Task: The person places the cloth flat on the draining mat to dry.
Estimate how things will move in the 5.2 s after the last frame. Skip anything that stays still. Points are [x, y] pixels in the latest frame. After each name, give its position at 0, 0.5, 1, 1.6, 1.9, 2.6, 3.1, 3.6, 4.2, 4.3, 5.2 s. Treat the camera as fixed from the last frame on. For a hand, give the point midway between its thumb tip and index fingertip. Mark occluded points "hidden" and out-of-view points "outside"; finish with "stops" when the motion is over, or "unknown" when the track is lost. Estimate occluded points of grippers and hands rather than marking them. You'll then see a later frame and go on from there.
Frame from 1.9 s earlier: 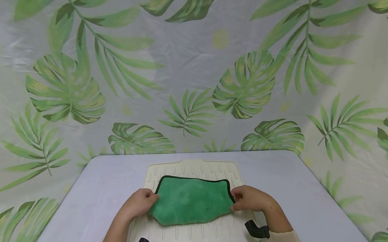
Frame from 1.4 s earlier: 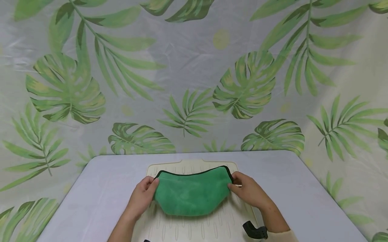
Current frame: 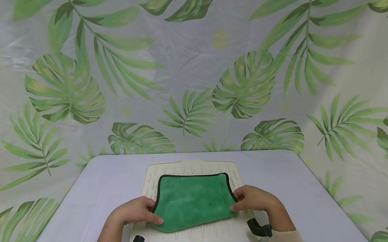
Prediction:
left hand: [164, 217] [167, 189] [163, 191] [165, 196] [161, 189] [160, 200] [159, 186] [159, 189] [163, 185] [161, 182] [161, 195]
right hand: [235, 205] [229, 182] [229, 181] [227, 192] [226, 182] [229, 192] [232, 180] [231, 181] [230, 181] [230, 177] [228, 190]

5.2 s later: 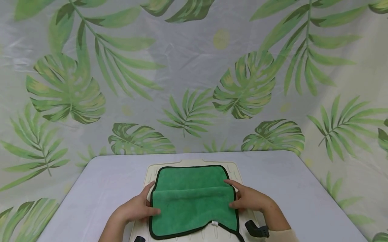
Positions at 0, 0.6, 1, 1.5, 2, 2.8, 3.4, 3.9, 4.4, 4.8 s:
left hand: [161, 195] [160, 203] [158, 207] [158, 206] [163, 189] [159, 181] [157, 185] [158, 187] [162, 176] [161, 171]
right hand: [228, 191] [231, 197] [233, 201] [233, 194] [228, 185] [232, 180] [231, 184] [230, 184] [225, 175] [226, 170]

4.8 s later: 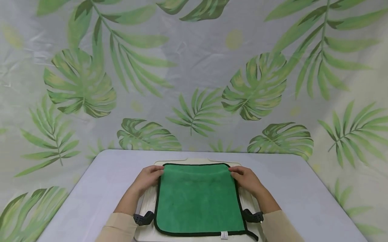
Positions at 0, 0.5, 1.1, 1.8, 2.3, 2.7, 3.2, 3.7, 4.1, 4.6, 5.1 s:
left hand: [167, 168] [169, 162] [172, 204] [166, 216] [173, 214] [174, 199] [173, 186] [174, 174] [173, 173] [176, 173] [173, 194]
right hand: [231, 170] [231, 164] [235, 200] [240, 214] [228, 219] [227, 206] [231, 193] [220, 189] [222, 183] [221, 175] [230, 201]

